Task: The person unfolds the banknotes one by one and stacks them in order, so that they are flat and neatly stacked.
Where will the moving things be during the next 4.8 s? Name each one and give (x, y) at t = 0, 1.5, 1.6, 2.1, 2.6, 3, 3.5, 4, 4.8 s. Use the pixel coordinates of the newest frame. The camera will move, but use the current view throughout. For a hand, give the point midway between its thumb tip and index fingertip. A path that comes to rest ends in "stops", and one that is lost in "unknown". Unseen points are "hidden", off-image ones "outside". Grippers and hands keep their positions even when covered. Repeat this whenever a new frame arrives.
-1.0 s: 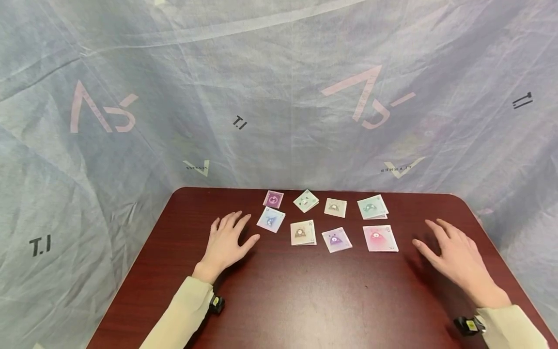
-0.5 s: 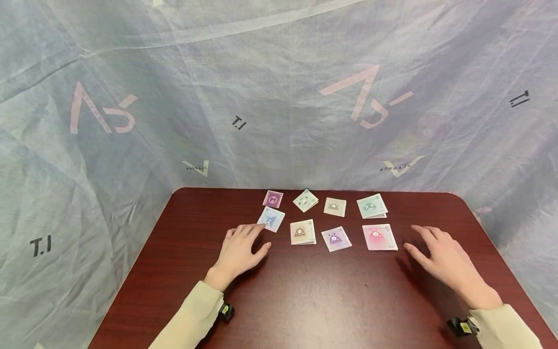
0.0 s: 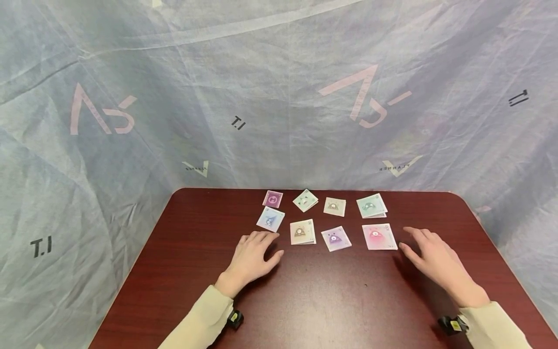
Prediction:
pink 100 banknote: (379, 237) (379, 237) (379, 237) (379, 237) (379, 239) (375, 239) (369, 240) (357, 244) (340, 245)
left hand: (281, 244) (318, 253) (319, 253) (333, 255) (340, 252) (340, 250) (342, 249) (342, 245) (327, 247)
right hand: (405, 238) (388, 231) (388, 230) (388, 233) (390, 233) (388, 232) (382, 231) (370, 234) (354, 233)

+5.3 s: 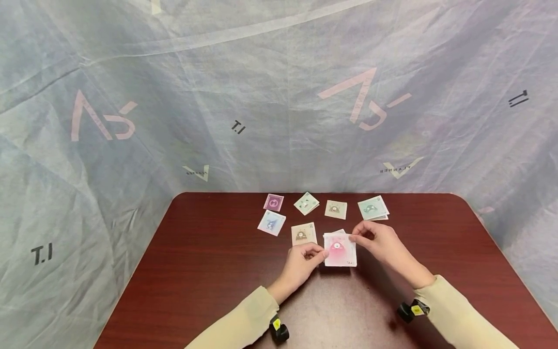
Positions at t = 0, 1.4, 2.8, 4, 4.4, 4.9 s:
pink 100 banknote: (340, 250) (342, 256) (336, 257) (326, 277) stops
left hand: (329, 254) (327, 244) (306, 247) (299, 266) (302, 271) (303, 275)
right hand: (354, 238) (350, 241) (362, 244) (351, 267) (352, 266) (351, 278)

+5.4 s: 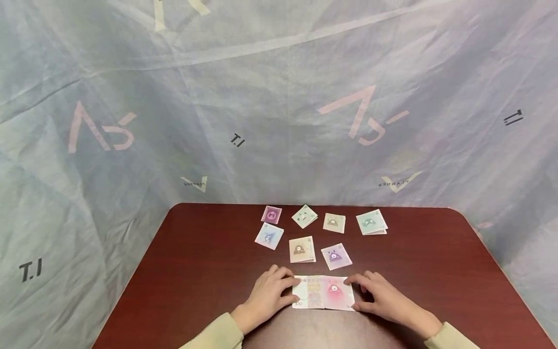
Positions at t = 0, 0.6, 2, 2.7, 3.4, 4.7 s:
green 50 banknote: (371, 222) (371, 222) (371, 222) (371, 222) (370, 222) (375, 233)
right hand: (351, 296) (348, 295) (384, 238) (387, 219) (384, 221) (391, 232)

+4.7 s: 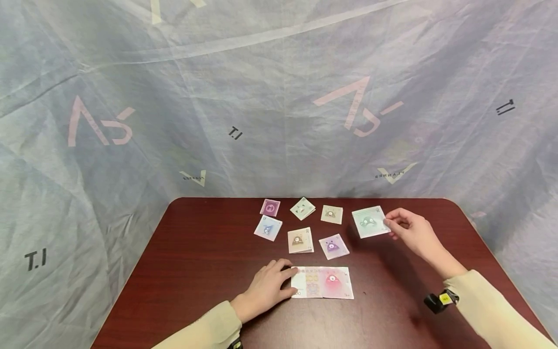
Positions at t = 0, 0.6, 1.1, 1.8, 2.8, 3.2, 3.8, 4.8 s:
green 50 banknote: (371, 222) (354, 235) (343, 244) (329, 251) (320, 251) (319, 257) (322, 270) (321, 280)
left hand: (298, 280) (298, 281) (298, 281) (298, 269) (294, 258) (291, 259) (294, 272) (295, 281)
right hand: (387, 222) (370, 235) (359, 243) (345, 251) (350, 252) (351, 260) (350, 275) (346, 285)

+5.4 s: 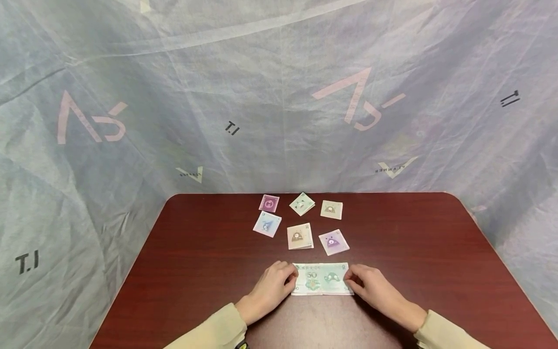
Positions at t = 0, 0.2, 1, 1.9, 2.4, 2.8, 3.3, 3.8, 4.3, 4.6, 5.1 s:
left hand: (295, 280) (294, 280) (298, 276) (299, 274) stops

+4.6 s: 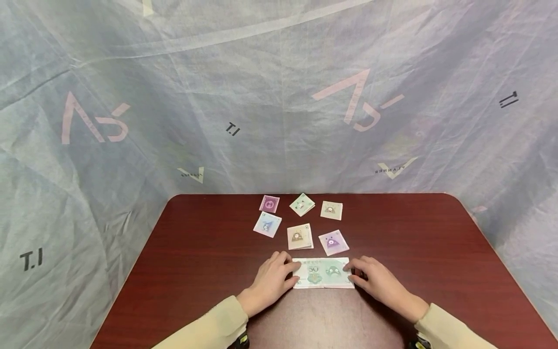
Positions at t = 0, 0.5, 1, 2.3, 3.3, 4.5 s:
brown 20 banknote: (300, 237) (300, 237) (300, 237) (299, 237) (309, 233) (331, 248)
right hand: (349, 275) (349, 274) (342, 260) (310, 234) (319, 226) (344, 243)

